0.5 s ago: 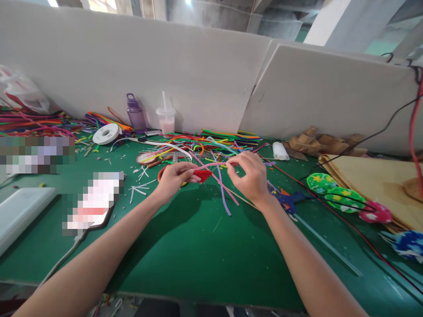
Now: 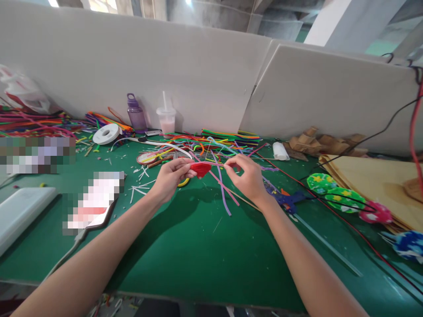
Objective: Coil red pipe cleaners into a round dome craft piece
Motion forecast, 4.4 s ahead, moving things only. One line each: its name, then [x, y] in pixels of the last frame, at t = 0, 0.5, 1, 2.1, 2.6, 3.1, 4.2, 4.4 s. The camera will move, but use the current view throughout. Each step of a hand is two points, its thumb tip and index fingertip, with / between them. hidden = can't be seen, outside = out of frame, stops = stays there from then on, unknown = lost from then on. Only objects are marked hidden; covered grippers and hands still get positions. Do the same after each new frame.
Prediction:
red coiled pipe cleaner dome: [201, 169] [202, 170] [202, 174] [198, 181] [196, 183] [202, 183] [200, 174] [200, 172]
pink pipe cleaner: [223, 165] [223, 165] [232, 155] [228, 180] [227, 184] [228, 185] [227, 171] [225, 165]
left hand: [193, 165]/[194, 163] [194, 166]/[195, 164] [200, 170]/[193, 154] [196, 168]/[191, 152] [193, 166]/[195, 162] [203, 178]/[199, 181] [196, 168]/[193, 173] [193, 165]/[190, 172]
right hand: [227, 165]/[226, 169] [228, 164]/[227, 168] [229, 162]/[224, 161] [212, 176]/[203, 176] [206, 182]/[201, 185] [208, 179]/[207, 184] [217, 170]/[213, 172] [223, 165]/[219, 167]

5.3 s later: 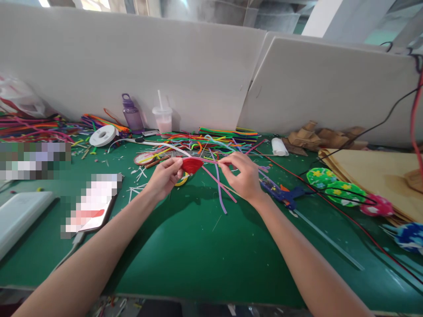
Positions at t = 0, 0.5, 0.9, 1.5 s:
red coiled pipe cleaner dome: [192, 166] [193, 168] [192, 171] [193, 175]
right hand: [222, 163]/[219, 167] [223, 161]/[220, 165] [225, 157]/[224, 161] [229, 154]/[227, 156]

